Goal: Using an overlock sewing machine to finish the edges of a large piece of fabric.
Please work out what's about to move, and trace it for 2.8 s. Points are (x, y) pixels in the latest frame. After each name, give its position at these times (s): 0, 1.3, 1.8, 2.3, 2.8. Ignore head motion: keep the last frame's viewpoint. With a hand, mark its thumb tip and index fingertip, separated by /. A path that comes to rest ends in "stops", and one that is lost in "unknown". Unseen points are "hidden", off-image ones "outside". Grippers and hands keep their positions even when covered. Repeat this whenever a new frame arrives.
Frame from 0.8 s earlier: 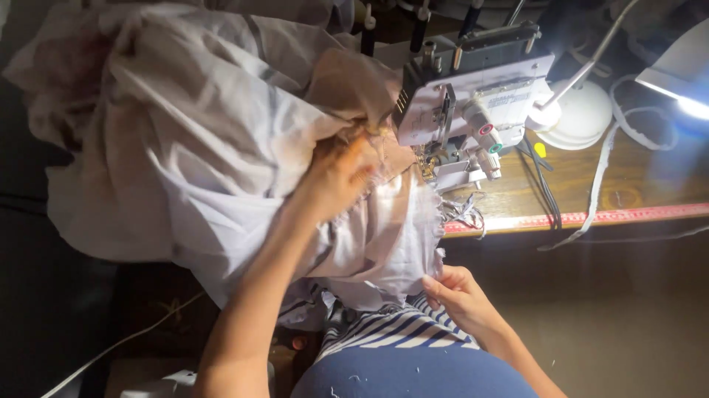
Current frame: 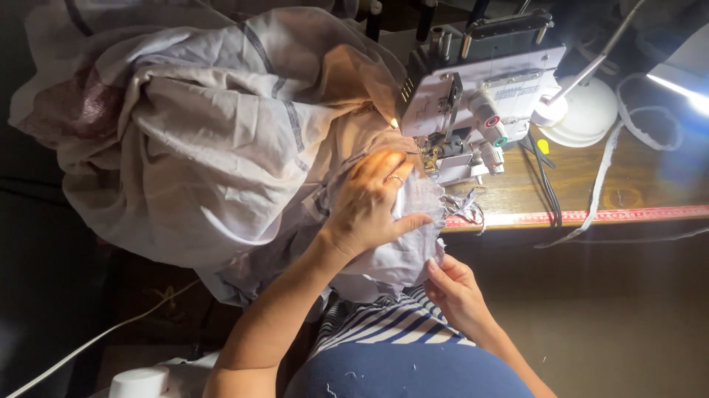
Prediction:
large pale fabric with dark stripes: (227, 160) (224, 157) (226, 154) (227, 149) (231, 146)
left hand: (433, 221)/(410, 163) (428, 212)/(412, 145) (433, 213)/(419, 160) (431, 207)/(414, 149) (426, 201)/(413, 142)
right hand: (429, 263)/(425, 274) (438, 246)/(436, 247) (452, 225)/(442, 233) (445, 236)/(438, 238) (452, 221)/(445, 221)

